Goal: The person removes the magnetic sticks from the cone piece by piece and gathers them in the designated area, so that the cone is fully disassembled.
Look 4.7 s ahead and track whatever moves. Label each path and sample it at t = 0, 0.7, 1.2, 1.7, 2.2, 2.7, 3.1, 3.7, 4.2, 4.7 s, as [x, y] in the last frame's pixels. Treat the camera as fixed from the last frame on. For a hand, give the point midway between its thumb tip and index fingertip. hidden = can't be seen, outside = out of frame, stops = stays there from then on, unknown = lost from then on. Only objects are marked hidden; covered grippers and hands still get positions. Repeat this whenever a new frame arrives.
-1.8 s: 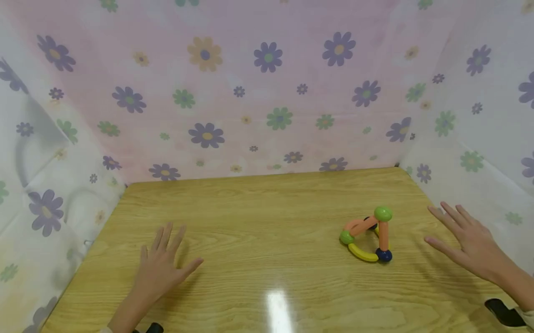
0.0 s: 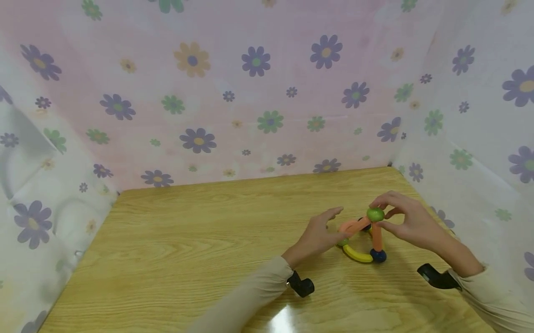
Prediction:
green magnetic ball: [375, 215] [365, 214] [365, 213] [366, 209] [372, 204] [379, 201] [379, 201] [372, 206] stops
left hand: [355, 220] [370, 219] stops
right hand: [380, 219] [368, 218] [369, 216] [369, 211] [373, 207] [380, 202] [380, 201] [375, 206] stops

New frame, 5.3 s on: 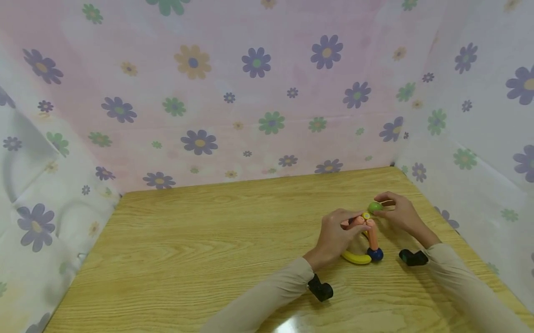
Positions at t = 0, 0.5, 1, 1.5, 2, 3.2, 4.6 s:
straight yellow magnetic stick: [366, 216] [366, 216] [366, 216] [366, 216] [366, 216] [366, 216] [346, 215]
straight orange magnetic stick: [372, 234] [370, 234] [370, 234] [368, 234] [367, 237] [380, 266] [372, 288]
straight orange magnetic stick: [357, 222] [354, 222] [342, 224] [330, 230] [310, 234] [305, 241] [294, 246]
ring of curved magnetic sticks and balls: [360, 243] [360, 243] [360, 243] [360, 243] [346, 238] [340, 237] [342, 246]
left hand: [373, 220] [367, 223] [355, 223] [338, 225] [315, 230] [319, 242] [360, 244]
right hand: [381, 206] [382, 205] [375, 212] [370, 226] [373, 230] [393, 277] [353, 205]

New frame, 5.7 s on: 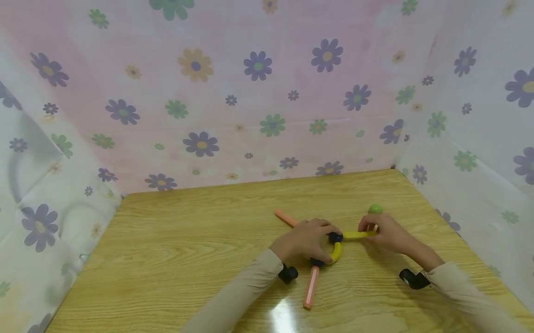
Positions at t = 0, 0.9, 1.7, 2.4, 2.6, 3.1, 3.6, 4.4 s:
straight yellow magnetic stick: [360, 235] [359, 238] [361, 241] [383, 231] [389, 228] [405, 215] [409, 207] [403, 209]
right hand: [367, 237] [370, 242] [373, 246] [400, 235] [408, 229] [421, 216] [423, 207] [419, 207]

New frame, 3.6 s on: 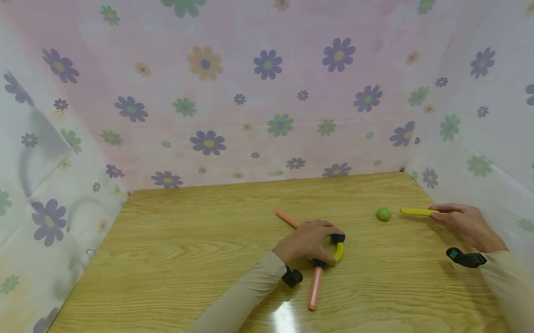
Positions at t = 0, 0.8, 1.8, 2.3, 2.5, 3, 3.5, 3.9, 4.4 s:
straight orange magnetic stick: [315, 289] [315, 289] [333, 290] [349, 285] [350, 282] [351, 265] [352, 259] [351, 252] [349, 243]
straight orange magnetic stick: [289, 219] [289, 219] [276, 230] [261, 248] hidden hidden hidden [286, 269] [290, 290]
ring of curved magnetic sticks and balls: [325, 245] [325, 245] [321, 245] [320, 246] [318, 246] [314, 242] [311, 244] stops
right hand: [434, 212] [429, 211] [412, 211] [387, 230] [378, 236] [365, 250] [360, 262] [359, 252] [358, 244]

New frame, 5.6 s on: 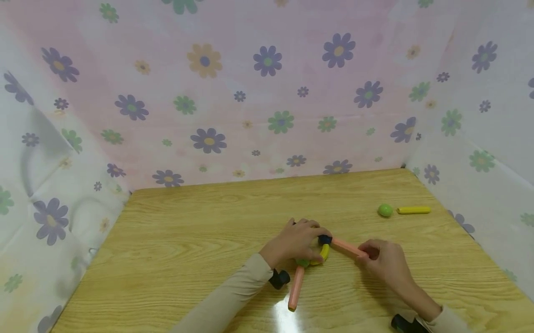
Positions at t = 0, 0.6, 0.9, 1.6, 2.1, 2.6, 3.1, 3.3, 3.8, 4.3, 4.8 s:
straight orange magnetic stick: [350, 248] [353, 245] [359, 243] [384, 232] [403, 228] [417, 224] stops
straight orange magnetic stick: [296, 289] [296, 289] [296, 289] [296, 289] [296, 289] [296, 289] [296, 289] [296, 289] [300, 289] [320, 288] [336, 281]
right hand: [363, 254] [365, 250] [372, 246] [400, 235] [421, 229] [434, 222] [439, 221] [437, 220] [439, 220] [434, 214] [402, 219]

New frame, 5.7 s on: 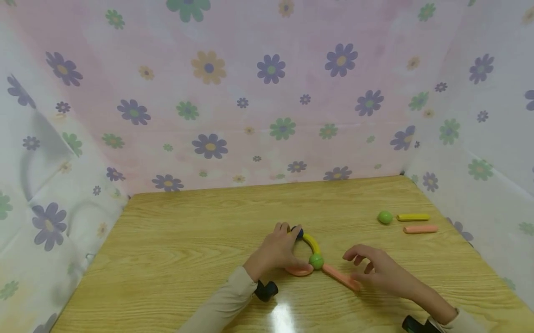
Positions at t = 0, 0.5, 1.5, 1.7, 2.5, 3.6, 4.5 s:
straight orange magnetic stick: [341, 277] [338, 265] [339, 258] [340, 259] [341, 267] [342, 261] [345, 256]
left hand: [311, 246] [308, 248] [320, 263] [321, 263] [321, 265] [322, 262] [325, 252]

